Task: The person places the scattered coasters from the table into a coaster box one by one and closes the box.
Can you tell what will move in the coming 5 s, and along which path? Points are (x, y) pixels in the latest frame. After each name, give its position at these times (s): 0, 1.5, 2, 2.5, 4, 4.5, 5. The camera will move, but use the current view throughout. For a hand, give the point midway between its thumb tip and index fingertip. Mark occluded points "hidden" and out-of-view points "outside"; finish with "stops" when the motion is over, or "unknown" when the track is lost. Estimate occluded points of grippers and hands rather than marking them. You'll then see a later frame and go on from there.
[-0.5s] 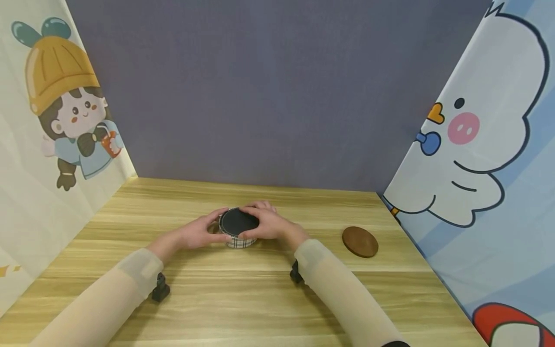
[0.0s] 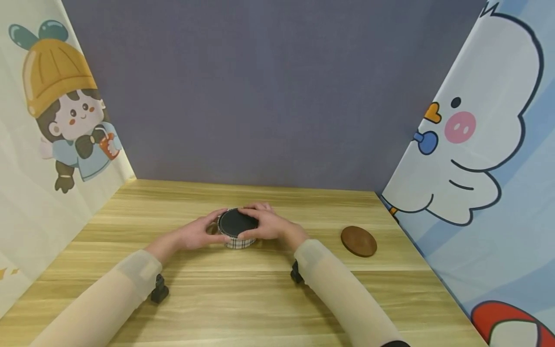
right hand: (239, 223) (240, 223) (259, 221) (284, 233) (360, 239) (359, 241) (355, 240)

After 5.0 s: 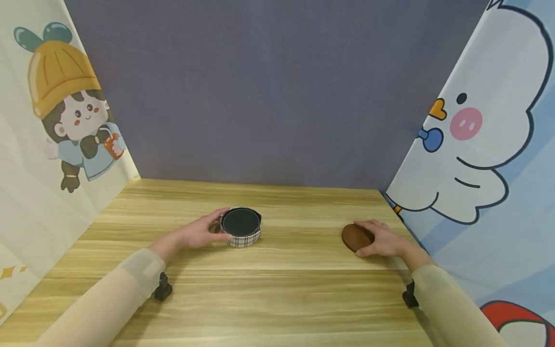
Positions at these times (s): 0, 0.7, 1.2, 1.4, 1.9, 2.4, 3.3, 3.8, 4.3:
brown round coaster: (357, 238) (338, 231) (316, 227) (307, 226) (288, 221) (265, 219) (240, 221) stops
right hand: (359, 239) (338, 231) (316, 227) (308, 227) (287, 222) (265, 220) (240, 221) stops

